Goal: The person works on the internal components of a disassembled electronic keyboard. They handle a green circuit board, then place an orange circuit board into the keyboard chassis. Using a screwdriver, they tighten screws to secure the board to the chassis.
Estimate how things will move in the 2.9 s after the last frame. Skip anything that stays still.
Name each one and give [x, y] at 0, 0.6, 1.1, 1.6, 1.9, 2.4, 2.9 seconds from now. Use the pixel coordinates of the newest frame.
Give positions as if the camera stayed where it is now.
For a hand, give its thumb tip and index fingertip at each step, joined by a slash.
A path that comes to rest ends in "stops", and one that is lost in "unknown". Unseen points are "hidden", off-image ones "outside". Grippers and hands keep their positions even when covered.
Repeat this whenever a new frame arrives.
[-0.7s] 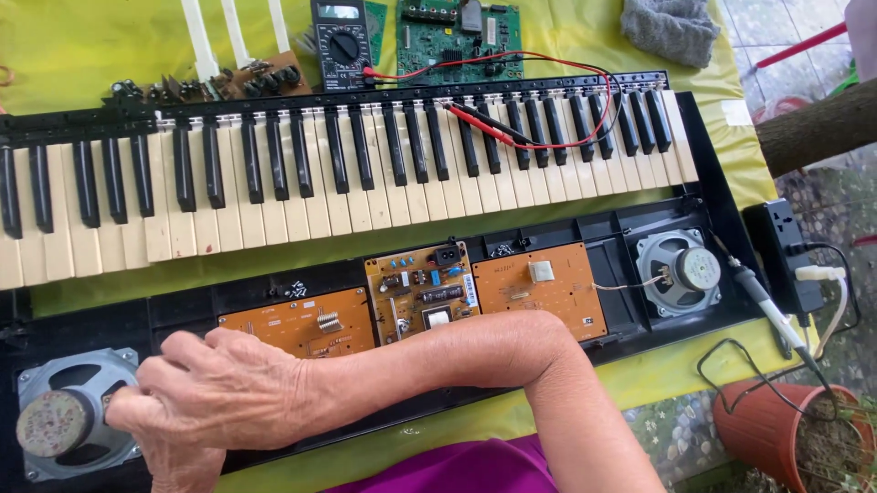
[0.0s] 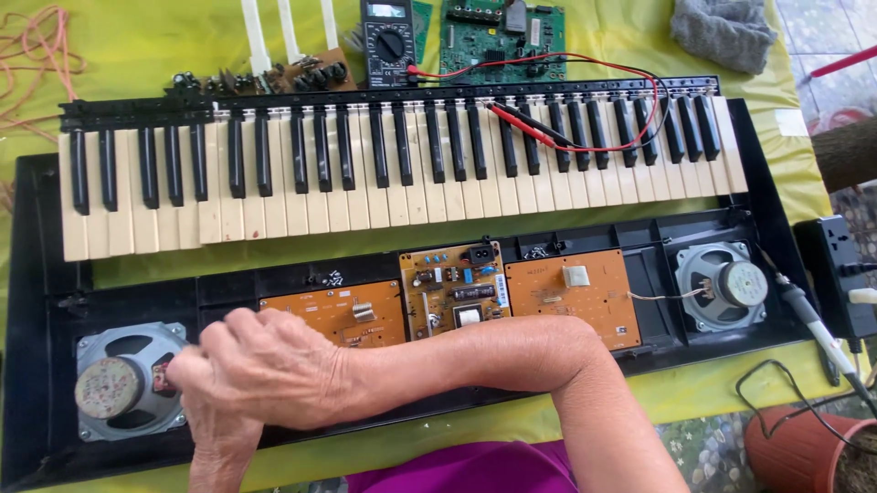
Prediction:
thin red and white speaker wire: hidden [220, 342] [195, 367] hidden hidden hidden hidden
left hand: [247, 353]/[236, 340] [268, 344]/[256, 356] [305, 291]/[301, 296] [267, 312]/[276, 299] [247, 310]/[247, 309] [245, 313]/[241, 316] [232, 321]/[232, 322]
right hand: [172, 379]/[204, 371] [325, 293]/[311, 288] [362, 314]/[344, 306] [282, 293]/[280, 292] [243, 303]/[240, 298] [247, 305]/[236, 301] [211, 311]/[192, 315]

